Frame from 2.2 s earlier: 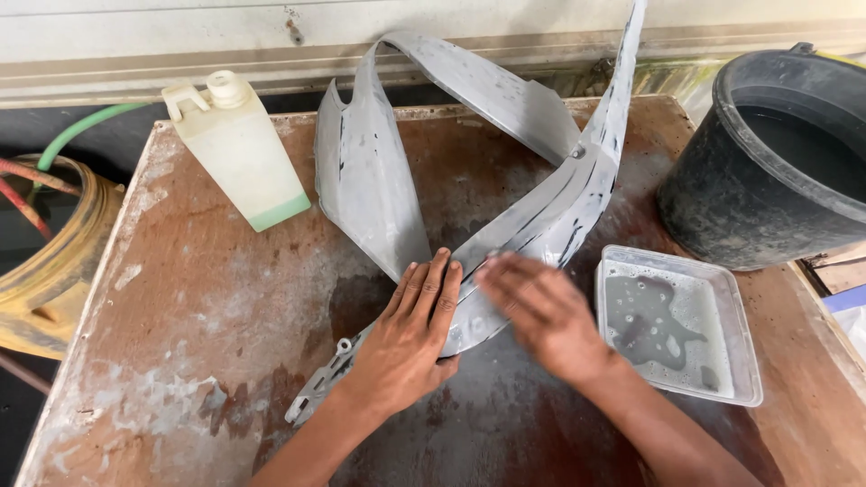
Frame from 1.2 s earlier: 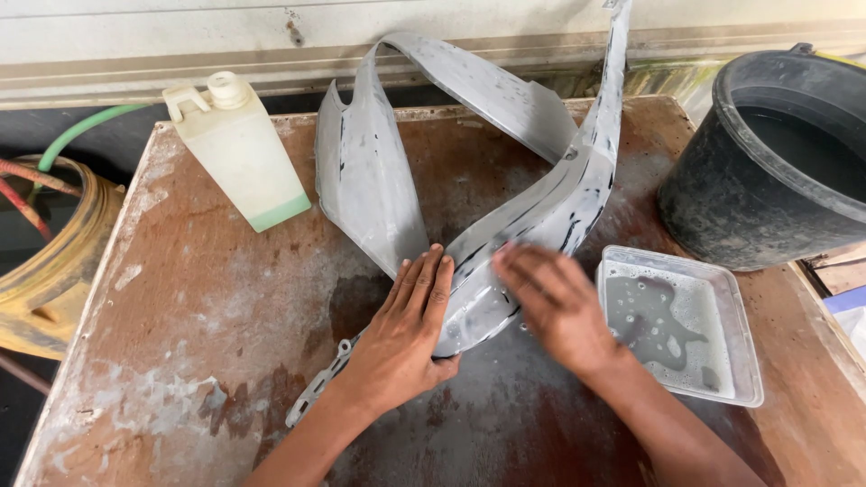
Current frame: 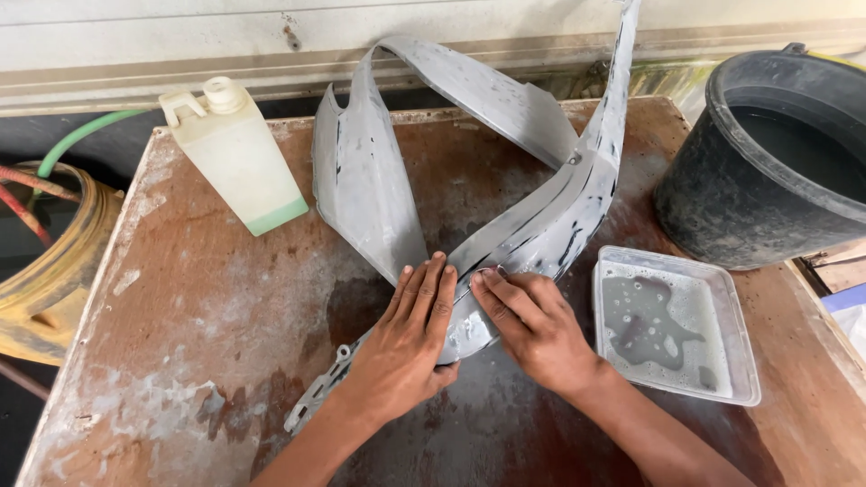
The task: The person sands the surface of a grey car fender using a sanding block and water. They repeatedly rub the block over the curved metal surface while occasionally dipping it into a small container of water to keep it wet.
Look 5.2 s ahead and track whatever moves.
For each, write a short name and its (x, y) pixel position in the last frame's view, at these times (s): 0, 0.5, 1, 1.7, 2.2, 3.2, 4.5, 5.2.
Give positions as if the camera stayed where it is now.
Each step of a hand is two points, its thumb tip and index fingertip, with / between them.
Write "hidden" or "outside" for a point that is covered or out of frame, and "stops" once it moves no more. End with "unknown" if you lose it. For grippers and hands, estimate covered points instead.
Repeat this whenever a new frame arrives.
small piece of sandpaper: (487, 272) (519, 249) (484, 279) (505, 259) (497, 268) (503, 253) (507, 253) (489, 265)
right hand: (495, 313)/(474, 280) (522, 285)/(510, 250) (486, 311)/(472, 289) (516, 291)/(496, 263) (503, 298)/(484, 278) (499, 285)/(492, 258) (518, 289)/(498, 256) (497, 309)/(479, 272)

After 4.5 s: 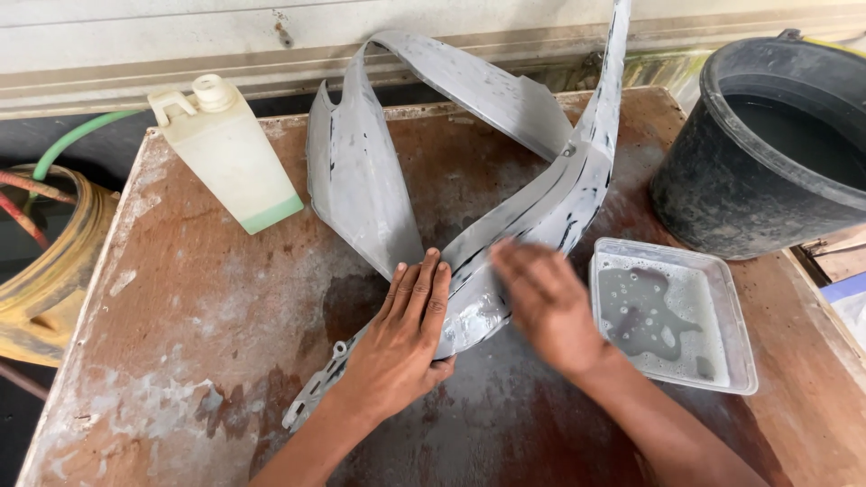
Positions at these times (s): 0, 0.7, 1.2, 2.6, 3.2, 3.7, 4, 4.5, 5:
small piece of sandpaper: (501, 245) (483, 257) (515, 232) (494, 255) (493, 252) (470, 274) (469, 274) (510, 234) (471, 256)
right hand: (513, 281)/(492, 248) (492, 301)/(472, 264) (521, 275)/(506, 240) (514, 283)/(487, 262) (510, 296)/(486, 264) (485, 308)/(465, 288) (480, 314)/(461, 289) (522, 278)/(502, 245) (486, 306)/(462, 274)

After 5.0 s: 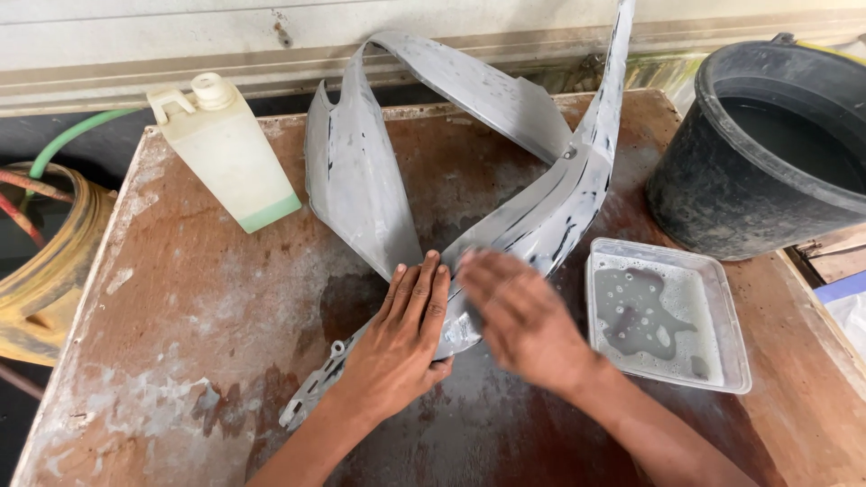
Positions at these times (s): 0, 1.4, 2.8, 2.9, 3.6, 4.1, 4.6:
long curved grey fender with black scuffs: (528, 225) (508, 264) (529, 227) (527, 232) (504, 217) stops
small piece of sandpaper: (468, 256) hidden (501, 251) (472, 281) (492, 238) (454, 259) (463, 272)
left hand: (450, 360)/(440, 269) (453, 368)/(450, 288) (452, 363)/(433, 264) (450, 359)/(427, 260) (420, 324)/(403, 246) (445, 321)/(420, 252) (447, 320)/(437, 263)
right hand: (483, 305)/(459, 273) (516, 288)/(505, 229) (483, 344)/(490, 260) (467, 374)/(466, 300) (471, 311)/(480, 246) (440, 350)/(435, 276) (483, 314)/(453, 286)

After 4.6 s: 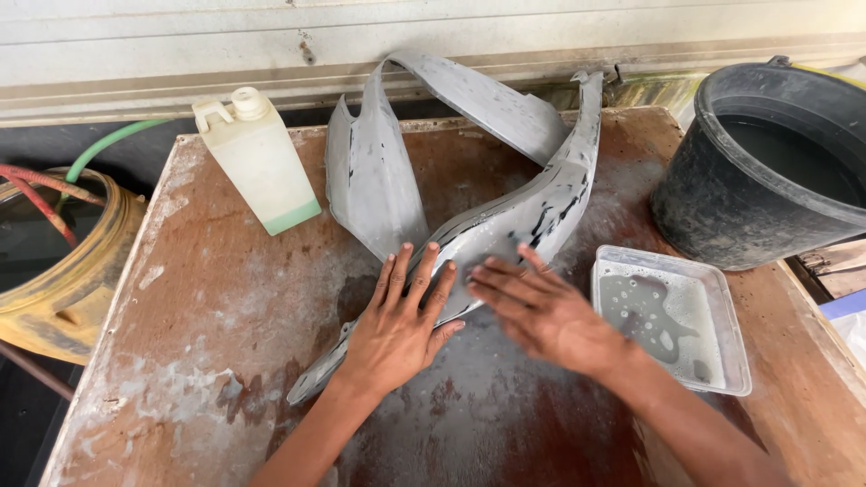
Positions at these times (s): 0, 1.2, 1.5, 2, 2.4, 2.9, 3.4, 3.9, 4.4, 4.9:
long curved grey fender with black scuffs: (516, 227) (494, 228) (505, 222) (491, 225) (495, 222) (502, 219) (506, 209) (508, 211) stops
small piece of sandpaper: (478, 272) (502, 221) (465, 260) (502, 221) (510, 215) (525, 200) (497, 226) (476, 250) (475, 257) (468, 263)
right hand: (496, 313)/(468, 285) (491, 281)/(487, 226) (464, 336)/(450, 272) (496, 276)/(490, 227) (510, 264)/(501, 217) (510, 256)/(518, 200) (488, 300)/(485, 237) (476, 329)/(464, 261) (475, 335)/(465, 268) (468, 347)/(457, 276)

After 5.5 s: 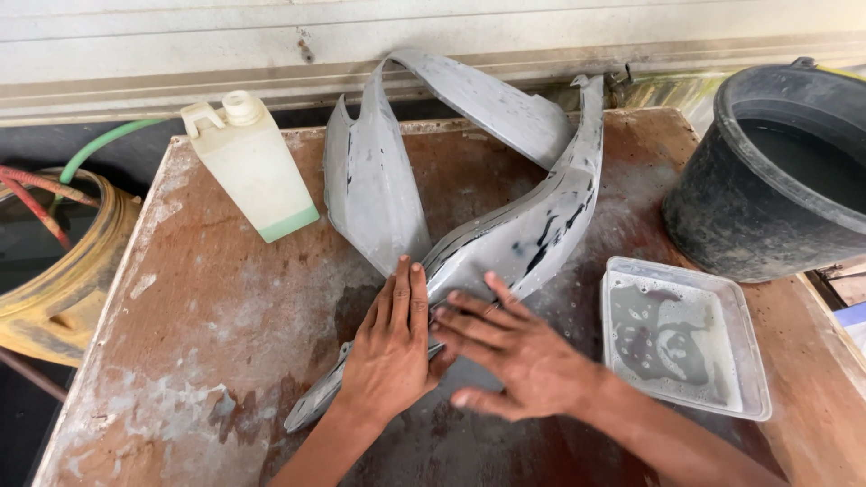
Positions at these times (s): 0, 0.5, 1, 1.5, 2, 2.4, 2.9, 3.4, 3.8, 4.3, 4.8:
long curved grey fender with black scuffs: (514, 234) (510, 234) (514, 234) (515, 234) (511, 230) (510, 232) (509, 233) (498, 233) (497, 233) (511, 226) (508, 233)
small piece of sandpaper: (440, 315) (441, 295) (446, 295) (466, 287) (473, 280) (466, 286) (475, 265) (507, 233) (508, 237) (498, 248) (462, 275)
left hand: (451, 341)/(411, 268) (456, 341)/(415, 271) (460, 342)/(418, 273) (460, 342)/(431, 274) stops
right hand: (453, 403)/(432, 335) (441, 389)/(433, 310) (450, 391)/(437, 314) (471, 371)/(457, 303) (484, 353)/(459, 293) (468, 373)/(459, 300) (478, 334)/(463, 275) (507, 286)/(502, 231) (500, 293)/(500, 230) (480, 318)/(486, 247) (458, 358)/(455, 284)

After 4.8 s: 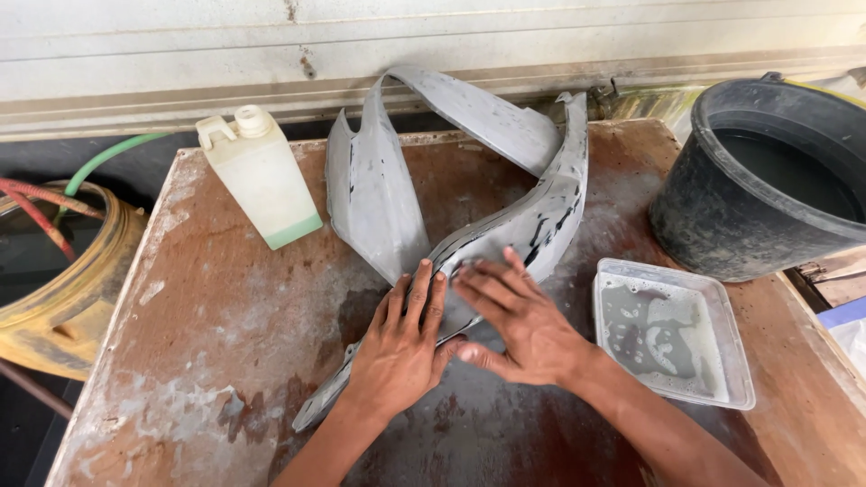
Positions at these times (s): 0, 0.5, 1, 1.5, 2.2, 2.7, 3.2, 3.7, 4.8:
small piece of sandpaper: (461, 273) (463, 268) (480, 241) (453, 262) (452, 262) (478, 246) (456, 262) (461, 257) (467, 249)
left hand: (460, 339)/(435, 276) (461, 336)/(417, 274) stops
right hand: (460, 352)/(455, 283) (469, 332)/(453, 281) (478, 296)/(478, 241) (444, 340)/(448, 267) (445, 336)/(442, 269) (472, 297)/(475, 247) (448, 329)/(446, 265) (459, 311)/(452, 262) (471, 297)/(461, 254)

